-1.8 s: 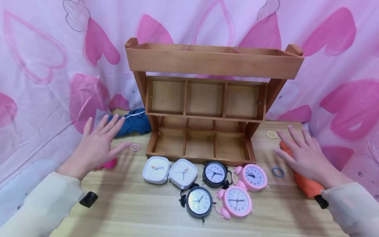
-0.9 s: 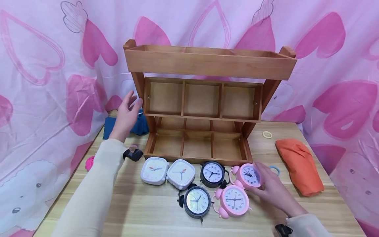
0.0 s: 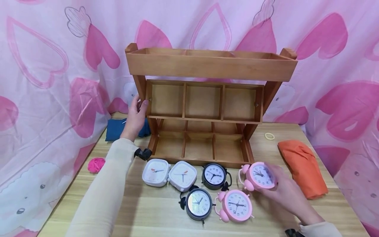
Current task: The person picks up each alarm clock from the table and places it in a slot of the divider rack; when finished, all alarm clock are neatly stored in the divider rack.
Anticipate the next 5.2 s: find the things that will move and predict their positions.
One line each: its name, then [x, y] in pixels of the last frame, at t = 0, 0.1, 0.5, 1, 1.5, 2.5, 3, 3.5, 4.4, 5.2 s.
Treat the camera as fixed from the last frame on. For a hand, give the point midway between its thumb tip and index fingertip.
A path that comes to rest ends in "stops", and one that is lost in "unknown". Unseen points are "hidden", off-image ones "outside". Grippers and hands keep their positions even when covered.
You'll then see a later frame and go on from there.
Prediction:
pink twin-bell alarm clock: [259, 176] [260, 171] [241, 150] [234, 148] [232, 151] stops
pink twin-bell alarm clock: [236, 205] [236, 205] [236, 205] [236, 205] [236, 205] [236, 206] [236, 206] [240, 199] [206, 146] [199, 148]
right hand: [261, 176] [263, 171] [242, 150] [235, 148] [235, 150] [236, 205] [235, 207] [238, 201] [205, 146] [198, 147]

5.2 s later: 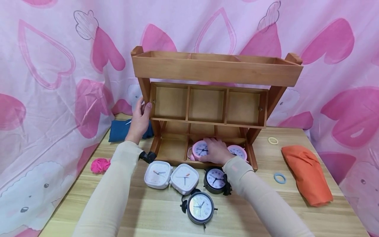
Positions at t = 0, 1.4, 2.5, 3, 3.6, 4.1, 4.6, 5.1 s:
black twin-bell alarm clock: [216, 180] [216, 179] [216, 180] [218, 177] [188, 149] [172, 144] stops
right hand: [201, 150] [223, 175] [219, 182] [221, 178] [190, 151] [173, 144] [169, 147] [171, 143]

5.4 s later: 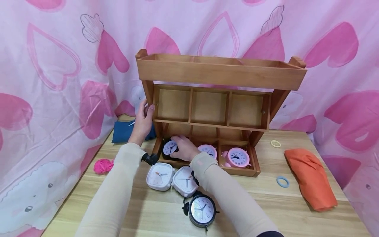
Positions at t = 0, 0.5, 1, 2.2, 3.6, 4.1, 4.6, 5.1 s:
black twin-bell alarm clock: [202, 210] [202, 210] [202, 210] [202, 210] [222, 191] [241, 155] [260, 115] [254, 112]
right hand: [171, 147] [171, 147] [196, 152] [202, 207] [222, 191] [243, 155] [262, 115] [254, 115]

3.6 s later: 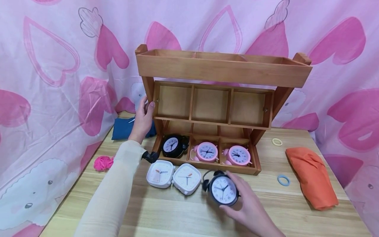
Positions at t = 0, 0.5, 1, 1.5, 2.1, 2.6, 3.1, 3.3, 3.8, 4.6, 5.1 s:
black twin-bell alarm clock: [223, 190] [242, 154] [263, 113] [257, 110] [253, 111] stops
white square alarm clock: [187, 178] [187, 178] [187, 178] [187, 178] [187, 178] [187, 178] [187, 178] [186, 178] [185, 179] [195, 169] [206, 138]
right hand: [223, 190] [244, 154] [265, 114] [256, 113] [255, 118] [236, 138] [203, 179] [194, 180] [184, 179] [195, 173] [206, 145]

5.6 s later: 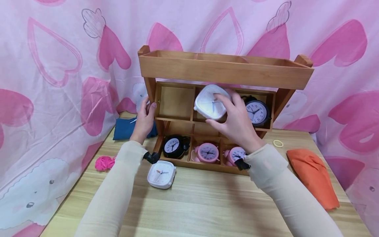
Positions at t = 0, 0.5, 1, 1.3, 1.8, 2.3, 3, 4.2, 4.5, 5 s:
white square alarm clock: [161, 174] [161, 174] [161, 174] [161, 174] [161, 174] [161, 174] [161, 174] [166, 178] [178, 172] [182, 147]
right hand: [211, 109] [208, 110] [209, 113] [209, 113] [199, 125] [185, 165] [167, 177] [167, 180] [180, 176] [185, 152]

